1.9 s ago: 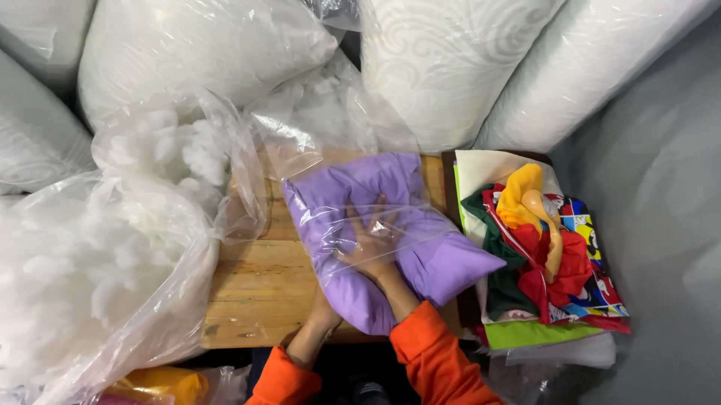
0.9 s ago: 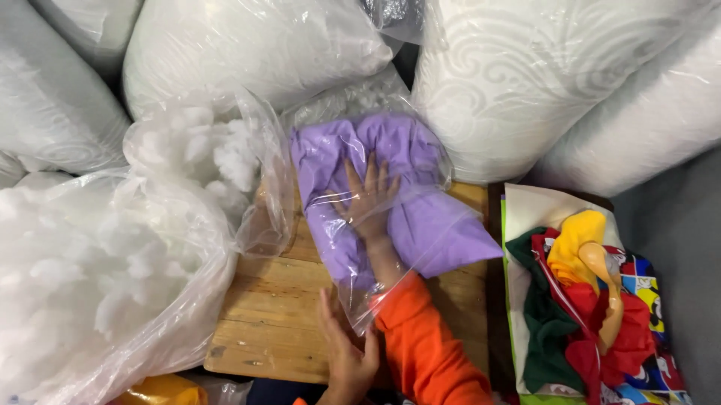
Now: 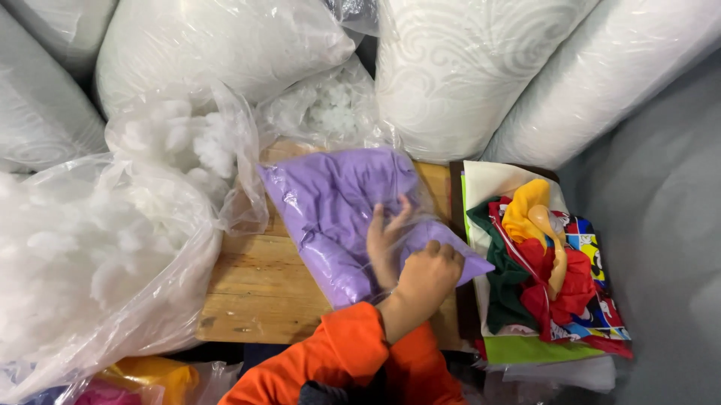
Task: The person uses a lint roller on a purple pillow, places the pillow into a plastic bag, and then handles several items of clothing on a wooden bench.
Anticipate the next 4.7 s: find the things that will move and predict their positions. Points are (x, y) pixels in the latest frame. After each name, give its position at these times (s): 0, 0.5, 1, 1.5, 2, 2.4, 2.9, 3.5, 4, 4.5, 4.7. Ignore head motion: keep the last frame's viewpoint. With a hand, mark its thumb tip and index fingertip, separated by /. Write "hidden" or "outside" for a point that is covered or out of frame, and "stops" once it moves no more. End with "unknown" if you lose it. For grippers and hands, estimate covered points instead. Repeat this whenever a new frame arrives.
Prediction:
purple pillow: (363, 225) (366, 208) (366, 214) (364, 215) (372, 233) (377, 228) (376, 227) (382, 236) (382, 240) stops
clear plastic zip bag: (358, 227) (371, 218) (376, 223) (365, 229) (371, 247) (377, 238) (376, 237) (382, 247) (383, 251) stops
left hand: (447, 262)/(451, 265) (454, 295)/(463, 288) (426, 318)/(442, 299) (286, 306)/(308, 273) (325, 187)/(314, 148) (376, 211)/(377, 182) (370, 211)/(368, 187) (384, 268)/(372, 228) (382, 270)/(372, 232) (382, 260)/(370, 227) (385, 217)/(376, 183)
right hand: (378, 193)/(418, 186) (353, 154)/(385, 129) (401, 252)/(434, 218) (388, 327)/(418, 289) (366, 231)/(373, 191) (377, 206)/(387, 180) (371, 205)/(379, 182) (387, 264)/(403, 231) (384, 266)/(402, 234) (391, 266)/(406, 234) (393, 218)/(410, 189)

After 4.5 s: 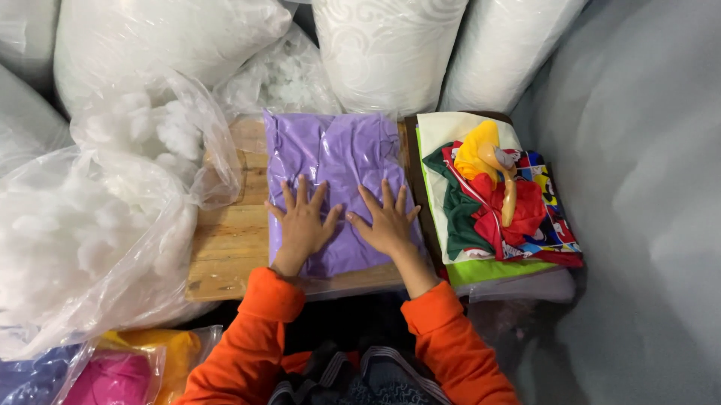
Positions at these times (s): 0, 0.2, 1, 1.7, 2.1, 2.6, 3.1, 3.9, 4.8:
purple pillow: (340, 194) (340, 193) (337, 190) (332, 187) (330, 191) (320, 201) (300, 162) (333, 185) (339, 189)
clear plastic zip bag: (341, 204) (342, 204) (337, 199) (335, 195) (333, 201) (324, 211) (312, 176) (333, 196) (340, 198)
left hand: (341, 211)/(327, 184) (339, 173)/(327, 144) (334, 161)/(323, 136) (329, 222)/(317, 190) (320, 249)/(295, 217) (295, 288)/(297, 270) (294, 240)/(244, 184) (343, 147)/(327, 114) (336, 153)/(322, 129)
right hand: (350, 215)/(361, 186) (344, 172)/(357, 144) (339, 157)/(346, 135) (333, 226)/(339, 195) (336, 231)/(343, 200) (287, 320)/(291, 278) (440, 224)/(438, 199) (372, 169)/(378, 139) (340, 160)/(339, 142)

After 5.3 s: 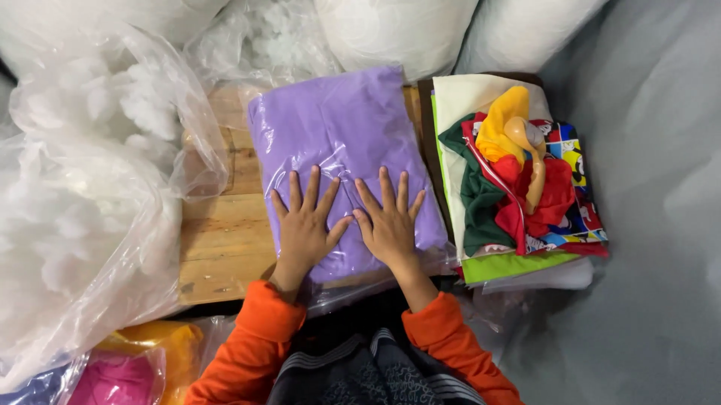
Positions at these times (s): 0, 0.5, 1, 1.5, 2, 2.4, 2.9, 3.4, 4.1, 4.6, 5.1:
purple pillow: (344, 172) (346, 176) (348, 180) (372, 276) (356, 225) (360, 206) (349, 197) (347, 196) (347, 195) (359, 194) (359, 196)
clear plastic zip bag: (346, 183) (349, 188) (350, 192) (364, 296) (356, 210) (355, 194) (347, 185) (345, 185) (346, 187) (358, 187) (358, 187)
left hand: (353, 220)/(338, 180) (327, 225)/(325, 192) (292, 294)/(302, 282) (166, 338)/(195, 269) (239, 108)/(247, 104) (274, 83)/(283, 86) (278, 89)/(282, 90) (268, 91)/(278, 97) (304, 101)/(294, 99) (293, 97)/(281, 95) (283, 99)/(272, 99)
right hand: (356, 211)/(356, 181) (363, 235)/(362, 210) (350, 287)/(341, 286) (525, 334)/(634, 273) (444, 111)/(464, 82) (337, 76)/(330, 41) (313, 100)/(313, 98) (309, 94)/(309, 98) (324, 107)/(331, 107) (363, 104)/(370, 103) (426, 90)/(428, 94)

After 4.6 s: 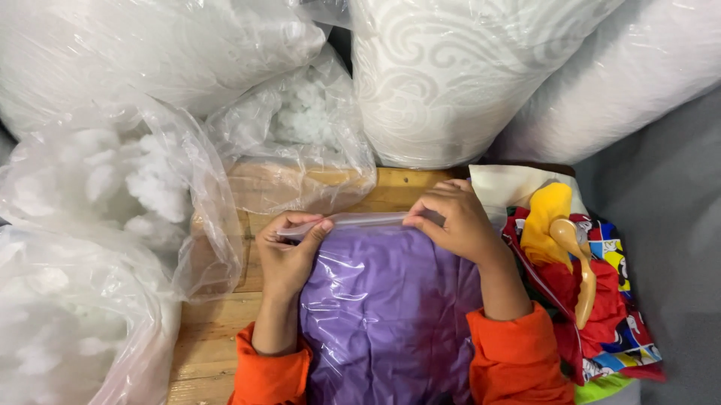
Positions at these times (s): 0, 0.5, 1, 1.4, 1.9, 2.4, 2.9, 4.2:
purple pillow: (392, 315) (391, 316) (388, 318) (404, 247) (363, 278) (363, 279) (363, 279) (358, 272)
clear plastic zip bag: (392, 307) (391, 305) (388, 306) (406, 228) (363, 289) (364, 295) (364, 295) (357, 286)
yellow cloth: (545, 222) (545, 222) (545, 222) (545, 222) (545, 222) (557, 233) (472, 302) (448, 189)
left hand: (331, 214)/(317, 210) (320, 215)/(305, 212) (291, 204)/(293, 198) (154, 217)/(166, 204) outside (377, 389)/(355, 334) (370, 390)/(336, 342) (371, 375)/(337, 324)
right hand: (407, 220)/(415, 219) (477, 207)/(479, 210) (498, 205)/(496, 206) outside (475, 404)/(469, 395) (541, 258)/(555, 259) (508, 352)/(497, 332) (435, 198)/(436, 175)

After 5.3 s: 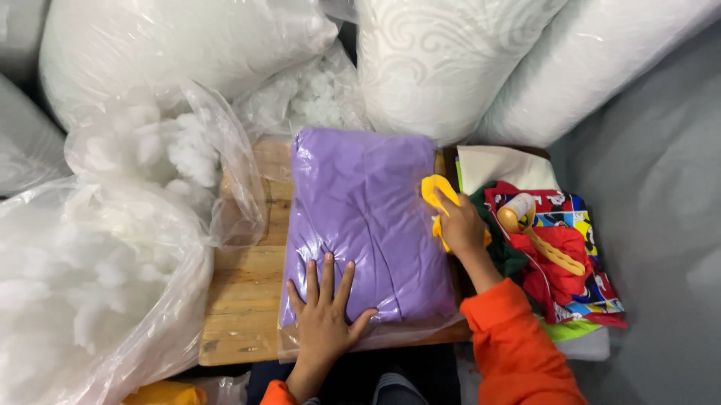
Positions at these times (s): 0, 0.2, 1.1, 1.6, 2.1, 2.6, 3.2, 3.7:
purple pillow: (366, 225) (361, 222) (348, 245) (395, 261) (361, 255) (351, 248) (338, 248) (346, 243)
clear plastic zip bag: (366, 236) (361, 233) (348, 263) (395, 272) (363, 266) (352, 259) (339, 257) (348, 254)
yellow cloth: (442, 202) (382, 273) (484, 289) (494, 285) (468, 304) (405, 172) (353, 161) (420, 187)
left hand: (376, 310)/(350, 263) (375, 310)/(351, 264) (298, 303)/(287, 287) (474, 329)/(483, 284) (391, 317)/(335, 271) (384, 315)/(323, 273) stops
right hand: (438, 215)/(432, 189) (400, 280)/(385, 260) (474, 290)/(470, 272) (478, 294)/(473, 275) (450, 313)/(450, 289) (396, 187)/(393, 163) (355, 178)/(345, 155) (415, 197)/(414, 178)

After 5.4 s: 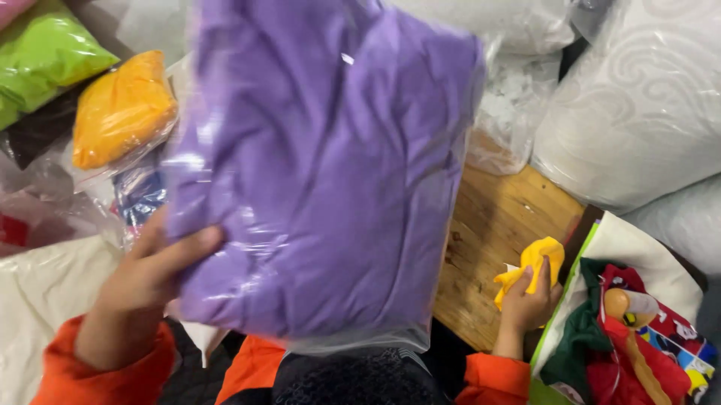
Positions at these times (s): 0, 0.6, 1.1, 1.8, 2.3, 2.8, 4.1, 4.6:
purple pillow: (321, 169) (144, 212) (197, 215) (468, 231) (468, 231) hidden hidden hidden
clear plastic zip bag: (321, 180) (159, 225) (201, 228) (293, 235) (293, 235) hidden hidden hidden
yellow cloth: (534, 267) (528, 266) (530, 269) (503, 297) (505, 297) (601, 264) (580, 268) (633, 324)
dark green garment: (577, 337) (577, 337) (577, 337) (577, 337) (577, 337) (577, 337) (518, 314) (559, 308)
left hand: (217, 238)/(232, 209) (93, 285)/(106, 277) unknown
right hand: (530, 268)/(548, 259) (524, 268)/(542, 257) (525, 267)/(544, 259) (493, 305)/(508, 286) (499, 305)/(510, 289) (590, 267)/(614, 259) (532, 293)/(591, 272) (599, 323)/(656, 338)

